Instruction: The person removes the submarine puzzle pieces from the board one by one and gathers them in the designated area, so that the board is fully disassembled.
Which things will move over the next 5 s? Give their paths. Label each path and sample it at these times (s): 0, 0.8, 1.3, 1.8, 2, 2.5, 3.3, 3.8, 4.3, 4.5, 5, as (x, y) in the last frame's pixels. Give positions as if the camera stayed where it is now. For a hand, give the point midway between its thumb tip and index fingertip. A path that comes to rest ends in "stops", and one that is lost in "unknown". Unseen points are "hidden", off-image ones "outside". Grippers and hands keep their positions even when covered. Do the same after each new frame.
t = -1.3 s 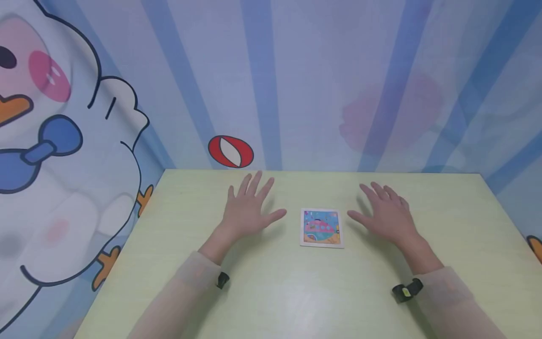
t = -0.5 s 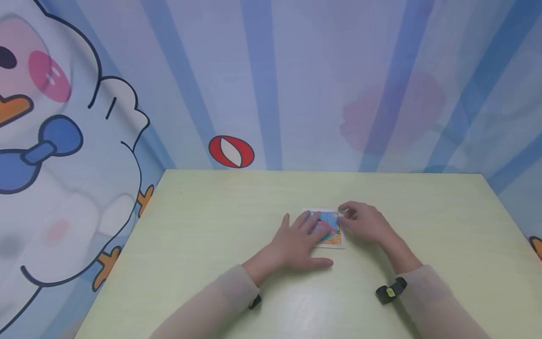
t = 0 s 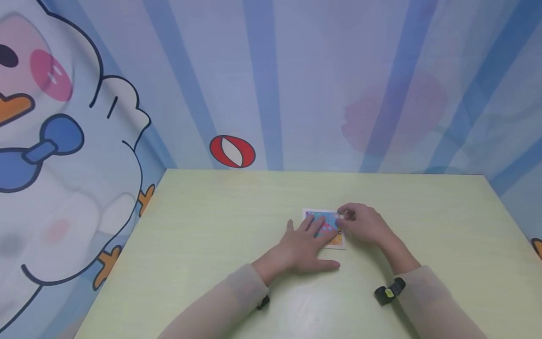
blue corner puzzle piece with pink spot: (335, 218) (335, 218) (335, 217) (359, 215) (371, 217) (386, 218) stops
right hand: (332, 212) (332, 211) (332, 209) (356, 208) (366, 209) (380, 210) (379, 209) (361, 210) (333, 211) (328, 211) (324, 213)

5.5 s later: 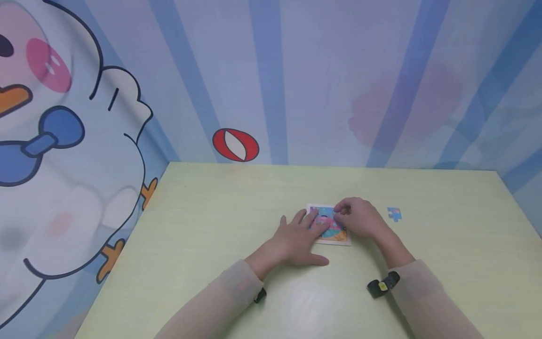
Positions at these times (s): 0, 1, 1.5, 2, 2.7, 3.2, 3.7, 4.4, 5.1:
blue edge puzzle piece: (327, 212) (328, 211) (332, 211) (358, 207) (373, 210) stops
right hand: (329, 210) (329, 209) (333, 208) (358, 203) (371, 205) (373, 205) (362, 206) (324, 210) (316, 212)

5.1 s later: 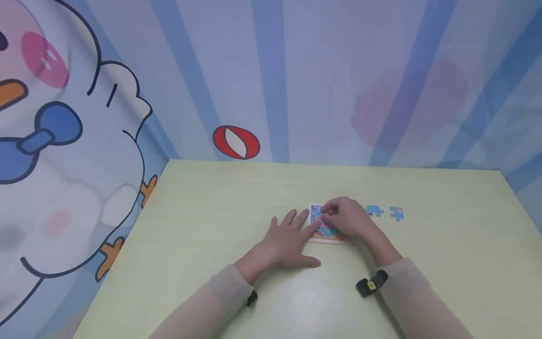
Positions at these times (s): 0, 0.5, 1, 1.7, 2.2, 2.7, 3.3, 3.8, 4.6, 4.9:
blue and purple corner puzzle piece: (316, 211) (316, 210) (318, 209) (346, 208) (356, 209) stops
right hand: (317, 211) (317, 210) (319, 209) (344, 207) (354, 209) (357, 207) (347, 213) (338, 218) stops

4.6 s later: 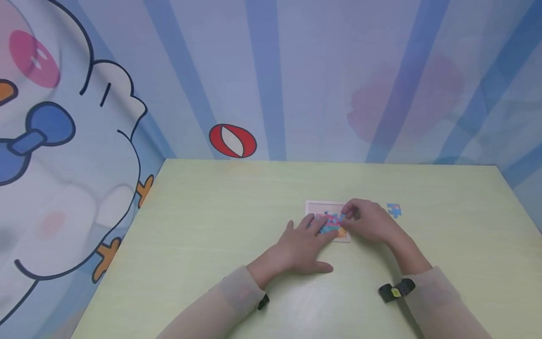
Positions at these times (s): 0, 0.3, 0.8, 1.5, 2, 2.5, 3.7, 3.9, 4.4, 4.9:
pink and blue puzzle piece with yellow spot: (338, 219) (338, 219) (363, 217) (397, 225) (397, 226) hidden (397, 226) stops
pink submarine puzzle piece: (328, 220) (328, 220) (328, 220) (328, 220) (328, 220) (328, 220) (328, 220) (326, 219) (326, 218) (338, 216)
right hand: (337, 215) (337, 213) (359, 210) (390, 217) (390, 217) (370, 212) (322, 213) (322, 213) (323, 209) (333, 206)

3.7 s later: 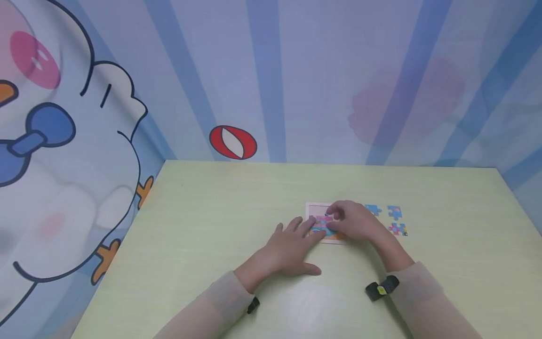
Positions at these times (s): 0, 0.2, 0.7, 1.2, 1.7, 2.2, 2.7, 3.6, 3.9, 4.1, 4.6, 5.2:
pink submarine puzzle piece: (327, 221) (327, 221) (326, 220) (338, 217) (366, 222) (373, 226) (373, 226) (374, 225) (375, 225) (375, 225) (375, 225) hidden
right hand: (323, 215) (322, 215) (323, 211) (333, 207) (359, 211) (366, 215) (366, 214) (321, 214) (314, 217) (314, 217) (315, 216) (321, 210)

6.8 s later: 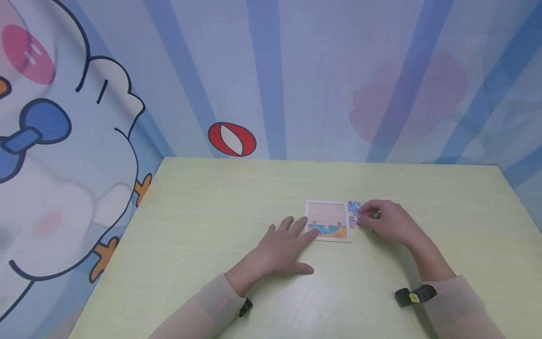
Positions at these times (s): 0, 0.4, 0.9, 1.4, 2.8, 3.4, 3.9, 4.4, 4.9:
orange corner puzzle piece: (340, 232) (340, 232) (340, 232) (338, 231) (399, 247) (405, 248) stops
right hand: (351, 213) (338, 221) (333, 225) (334, 223) (386, 233) (391, 233) (374, 228) (340, 224) (327, 227)

